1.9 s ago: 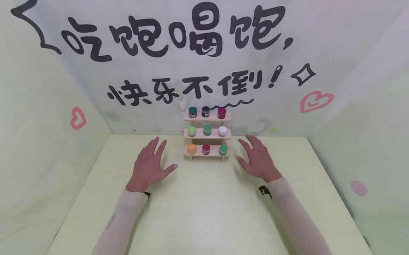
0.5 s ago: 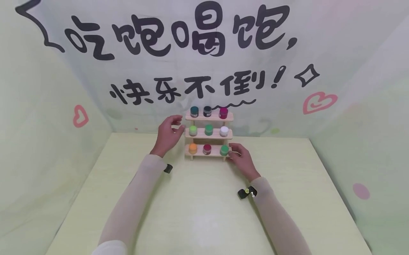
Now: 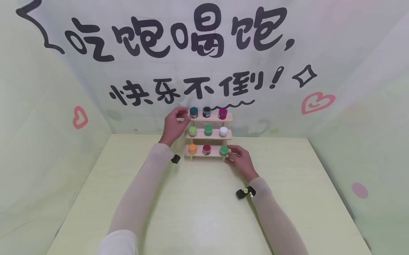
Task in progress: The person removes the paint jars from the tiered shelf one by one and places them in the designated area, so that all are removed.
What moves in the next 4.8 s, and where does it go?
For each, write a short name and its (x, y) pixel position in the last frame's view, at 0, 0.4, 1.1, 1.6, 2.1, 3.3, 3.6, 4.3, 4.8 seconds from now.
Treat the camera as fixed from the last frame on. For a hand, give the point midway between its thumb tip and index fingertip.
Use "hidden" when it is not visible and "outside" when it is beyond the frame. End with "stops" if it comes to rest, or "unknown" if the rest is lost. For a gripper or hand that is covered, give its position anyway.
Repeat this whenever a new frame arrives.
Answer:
dark teal paint jar: (194, 112) (194, 111) (194, 112) (189, 115) (178, 121) (159, 125) (158, 129) (158, 139) (162, 140)
left hand: (189, 113) (192, 111) (195, 111) (190, 114) (178, 120) (158, 125) (157, 129) (158, 140) (161, 141)

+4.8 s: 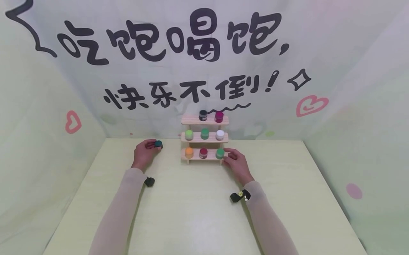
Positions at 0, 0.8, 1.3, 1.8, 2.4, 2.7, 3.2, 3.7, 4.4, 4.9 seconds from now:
black paint jar: (203, 115) (203, 115) (203, 115) (203, 115) (203, 115) (203, 115) (203, 115) (199, 116) (183, 122) (169, 127)
left hand: (157, 145) (154, 142) (163, 133) (174, 121) (195, 115) (200, 114) (204, 115) (200, 116) (183, 122) (169, 128)

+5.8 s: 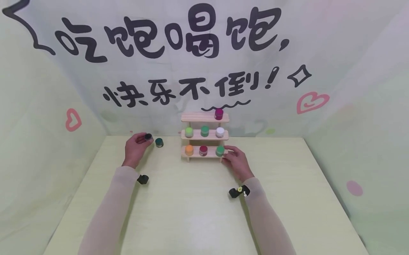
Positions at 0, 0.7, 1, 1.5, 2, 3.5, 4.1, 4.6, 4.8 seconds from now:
left hand: (149, 137) (145, 143) (144, 143) (143, 138) (154, 129) (204, 116) (218, 113) (221, 113) (221, 113)

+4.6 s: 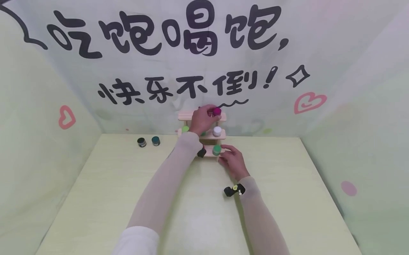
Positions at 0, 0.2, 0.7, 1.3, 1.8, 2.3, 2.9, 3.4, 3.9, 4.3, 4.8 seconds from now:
magenta paint jar: (217, 112) (217, 113) (212, 117) (193, 121) (176, 124) (157, 127) (140, 133) (131, 139) (128, 142) stops
left hand: (219, 112) (219, 112) (214, 116) (194, 121) (176, 124) (157, 127) (139, 132) (129, 138) (126, 141) stops

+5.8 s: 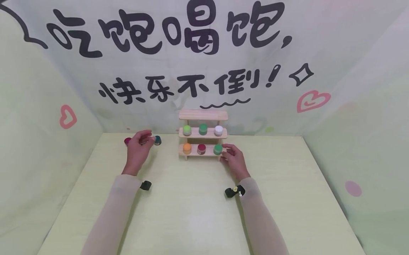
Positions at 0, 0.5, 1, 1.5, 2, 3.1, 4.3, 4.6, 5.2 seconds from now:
lime green paint jar: (187, 130) (187, 130) (187, 130) (187, 130) (184, 131) (161, 141) (154, 149) stops
left hand: (152, 135) (170, 131) (184, 130) (188, 129) (185, 129) (162, 140) (154, 148) (154, 148) (153, 143)

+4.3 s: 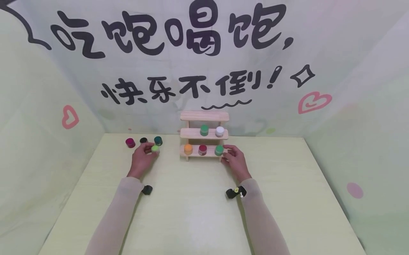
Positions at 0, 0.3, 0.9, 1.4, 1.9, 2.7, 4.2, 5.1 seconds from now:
green paint jar: (204, 130) (204, 130) (204, 130) (204, 130) (204, 130) (204, 130) (192, 135) (164, 141)
left hand: (155, 149) (155, 149) (154, 143) (165, 136) (181, 132) (205, 128) (193, 134) (164, 140)

